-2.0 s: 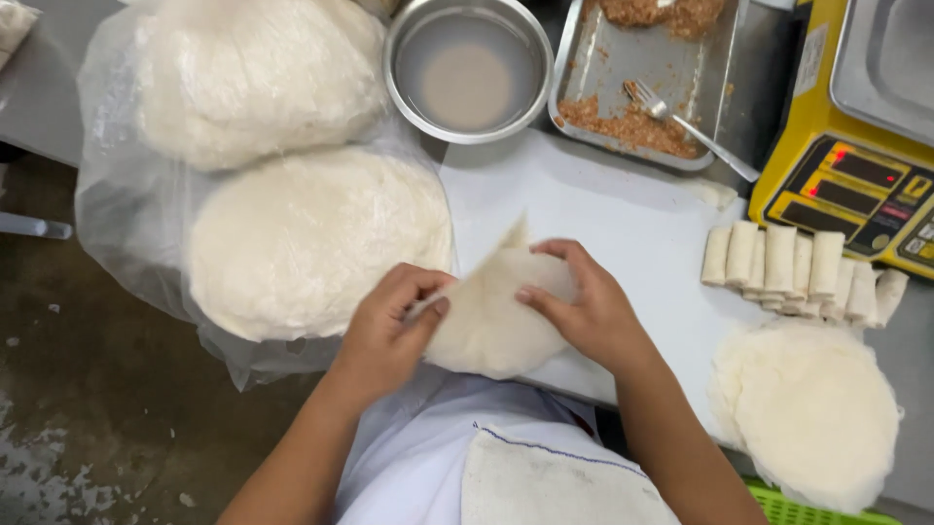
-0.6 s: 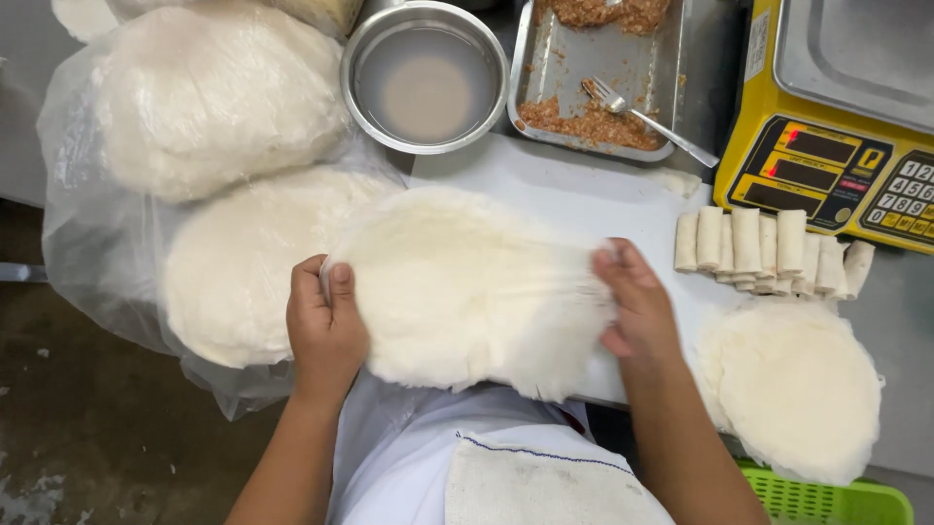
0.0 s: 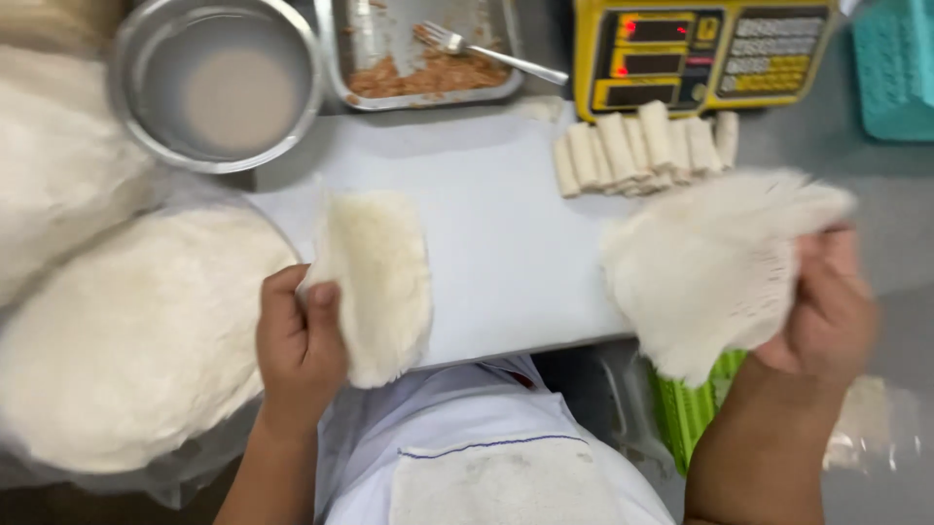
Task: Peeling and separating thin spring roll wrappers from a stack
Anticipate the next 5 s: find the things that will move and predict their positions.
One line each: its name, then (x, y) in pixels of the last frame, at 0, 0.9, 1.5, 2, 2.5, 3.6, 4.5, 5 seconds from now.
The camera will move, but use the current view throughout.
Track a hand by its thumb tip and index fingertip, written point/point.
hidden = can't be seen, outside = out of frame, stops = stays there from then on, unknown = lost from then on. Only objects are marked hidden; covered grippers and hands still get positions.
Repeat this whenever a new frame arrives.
small stack of round wrappers: (374, 286) (386, 274) (354, 272) (379, 315) (374, 333) (395, 254) (399, 272) (397, 265)
thin round wrapper: (715, 265) (691, 278) (691, 278) (691, 278) (691, 278) hidden hidden hidden
thin round wrapper: hidden hidden (341, 316) (343, 315) (338, 327) (745, 266) (673, 281) (673, 281)
left hand: (324, 292)/(315, 280) (350, 331)/(293, 274) (358, 339)/(293, 285) (328, 361)/(308, 296) (281, 308)/(277, 292) (289, 234)/(286, 228) (373, 344)/(329, 290) (395, 353)/(325, 280)
right hand: (797, 243)/(809, 202) (454, 329)/(435, 308) (411, 243)/(410, 250) (401, 262)/(392, 248) (423, 235)/(423, 228) (873, 254)/(864, 220) (472, 325)/(463, 309) (399, 355)/(392, 329)

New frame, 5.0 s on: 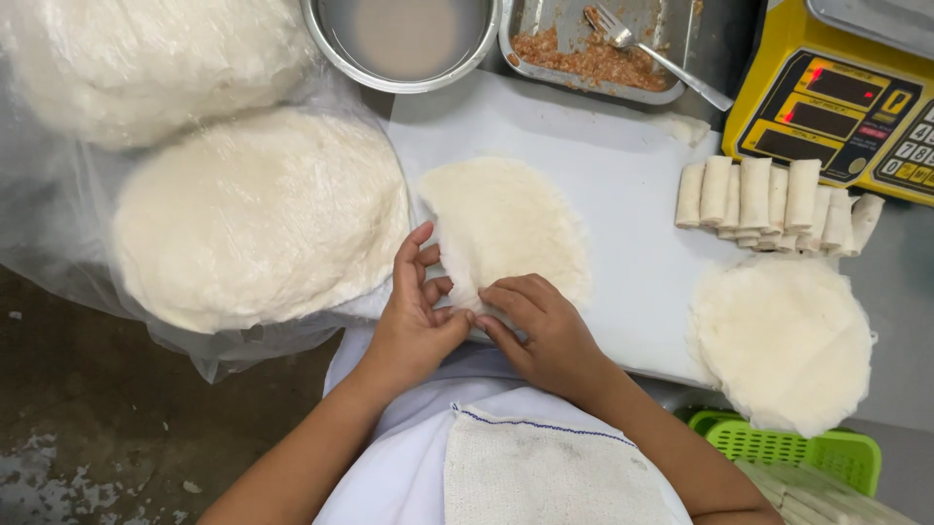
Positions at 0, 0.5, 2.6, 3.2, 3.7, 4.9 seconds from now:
small stack of round wrappers: (504, 236) (500, 232) (468, 238) (516, 227) (516, 214) (504, 246)
thin round wrapper: (504, 236) (498, 231) (842, 327) (808, 344) stops
left hand: (471, 319)/(429, 228) (467, 307)/(421, 232) (403, 223)/(409, 195) (464, 285)/(435, 209) (468, 289)/(431, 215) (24, 220)/outside
right hand: (479, 322)/(480, 296) (486, 303)/(483, 303) outside (883, 414)/(916, 404) (501, 304)/(497, 284) (442, 313)/(437, 296)

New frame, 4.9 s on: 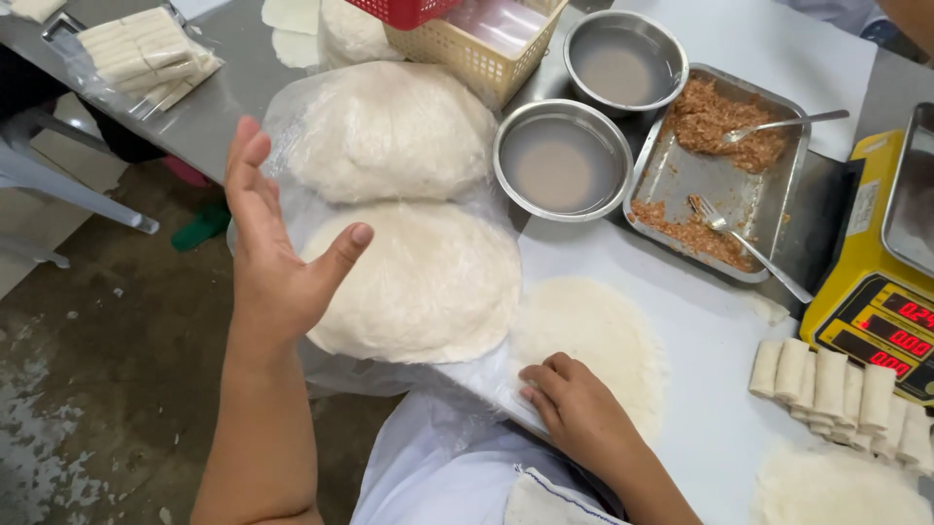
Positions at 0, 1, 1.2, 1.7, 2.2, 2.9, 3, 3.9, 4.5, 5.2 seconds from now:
small stack of round wrappers: (587, 350) (587, 350) (587, 350) (587, 350) (605, 375) (619, 366) (636, 377) (601, 335) (610, 335) (599, 368)
thin round wrapper: hidden hidden hidden hidden hidden hidden hidden (611, 334) (619, 335) (605, 373)
left hand: (362, 228)/(270, 140) (546, 336)/(570, 289) (548, 333)/(555, 295) (580, 336)/(570, 286) (579, 319)/(572, 304) (576, 351)/(576, 312) (586, 354)/(604, 329) (543, 392)/(541, 324) (580, 372)/(544, 315) (554, 387)/(576, 355)
right hand: (528, 388)/(523, 373) (712, 446)/(709, 333) (664, 362)/(651, 299) (825, 381)/(761, 304) (836, 373)/(788, 306) (738, 400)/(793, 347) (813, 467)/outside (564, 409)/(577, 371) (592, 378)/(585, 372) (615, 336)/(616, 327)

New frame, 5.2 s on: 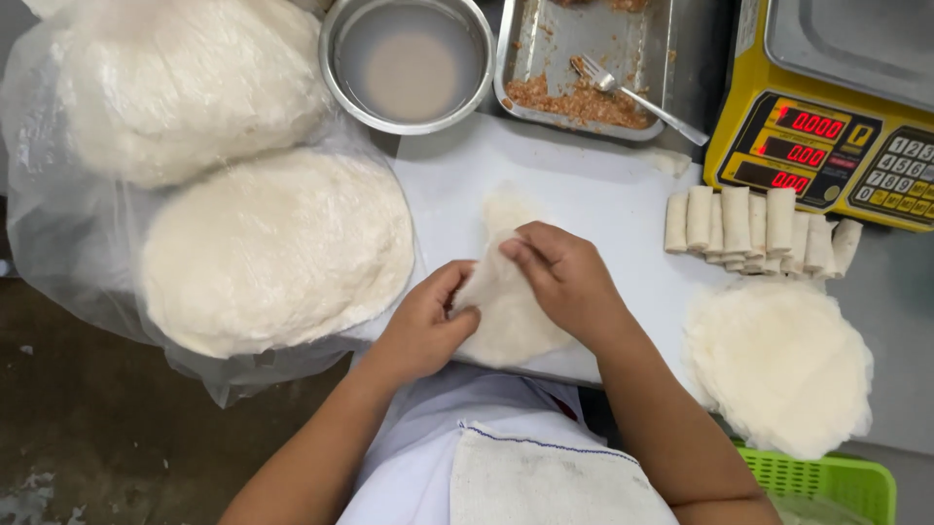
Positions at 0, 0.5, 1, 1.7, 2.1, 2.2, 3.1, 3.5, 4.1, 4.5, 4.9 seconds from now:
small stack of round wrappers: (511, 284) (499, 304) (528, 264) (525, 260) (523, 251) (524, 252) (527, 261) (531, 259) (535, 284) (555, 261) (555, 261)
thin round wrapper: (508, 292) (528, 300) (907, 379) (775, 355) stops
left hand: (469, 319)/(483, 279) (452, 235)/(443, 229) (466, 221)/(457, 213) (461, 298)/(447, 261) (476, 314)/(455, 261) (472, 306)/(455, 260) (461, 297)/(448, 270) (465, 264)/(445, 240) (446, 259)/(424, 225) (440, 261)/(427, 229) (443, 267)/(410, 221)
right hand: (511, 248)/(513, 238) (588, 234)/(578, 235) (853, 351)/(888, 319) (826, 386)/(850, 365) (504, 336)/(505, 305) (511, 338)/(511, 303) (583, 312)/(554, 299) (507, 341)/(492, 327) (607, 325)/(589, 336) (607, 289)/(584, 270) (486, 281)/(475, 266)

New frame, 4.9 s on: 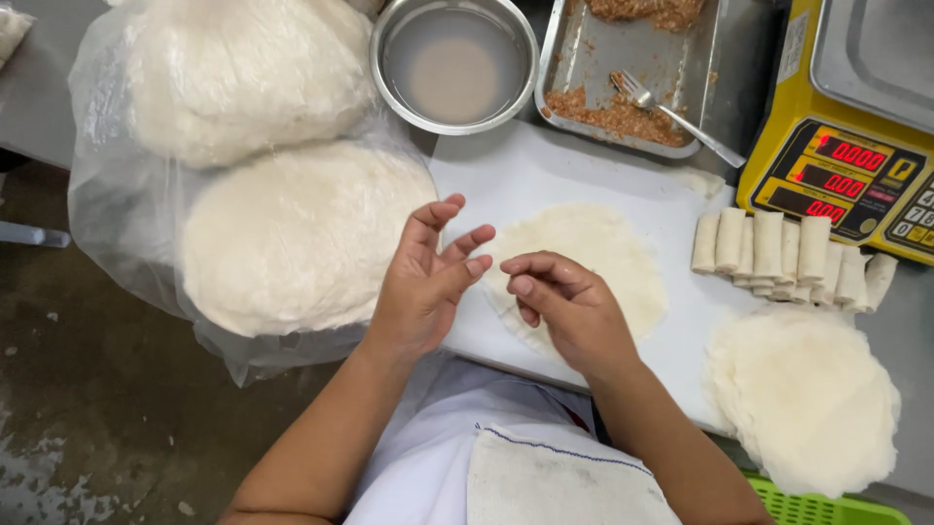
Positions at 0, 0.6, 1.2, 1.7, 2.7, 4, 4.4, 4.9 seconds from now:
left hand: (479, 267)/(450, 219) (484, 257)/(454, 224) (575, 259)/(593, 241) (535, 245)/(547, 225) (505, 290)/(493, 260) (506, 273)/(490, 249) (518, 278)/(510, 259) (517, 278)/(501, 247)
right hand: (519, 285)/(509, 269) (495, 259)/(492, 252) (646, 255)/(593, 221) (636, 274)/(608, 235) (533, 297)/(532, 289) (522, 306)/(520, 308) (528, 293)/(536, 285) (528, 288)/(520, 295)

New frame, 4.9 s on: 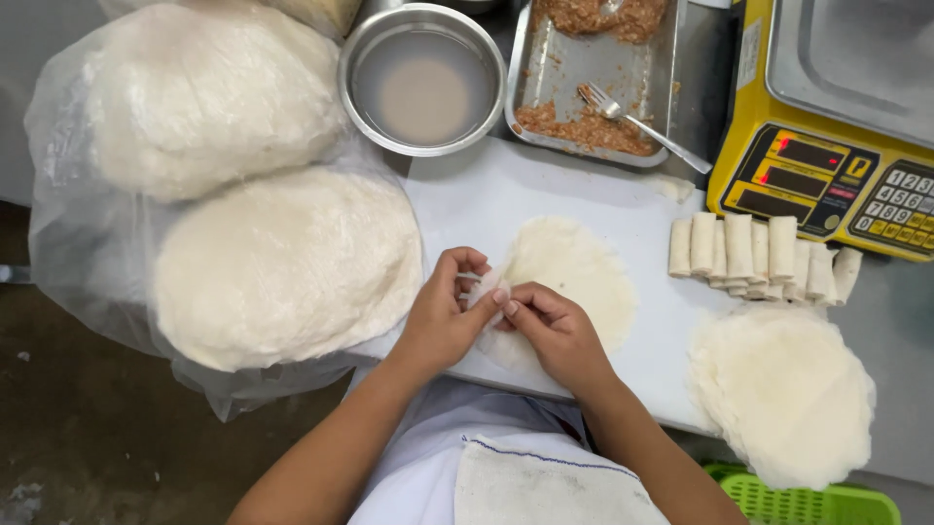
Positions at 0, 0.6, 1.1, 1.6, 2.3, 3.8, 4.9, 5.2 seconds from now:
small stack of round wrappers: (562, 289) (558, 298) (526, 313) (515, 342) (520, 345) (684, 329) (596, 284) (584, 286)
thin round wrapper: (559, 292) (542, 305) (515, 320) (519, 349) (523, 351) (911, 464) (789, 393) (789, 393)
left hand: (496, 298)/(479, 267) (472, 312)/(487, 313) (482, 289)/(479, 268) (491, 327)/(487, 327) (485, 317)/(484, 312) (573, 298)/(565, 294) (492, 349)/(480, 290) (494, 342)/(487, 293)
right hand: (507, 308)/(500, 315) (536, 302)/(543, 311) (540, 317)/(535, 290) (542, 314)/(539, 317) (534, 319)/(525, 303) outside/(909, 412) (537, 360)/(535, 331) (555, 323)/(553, 301)

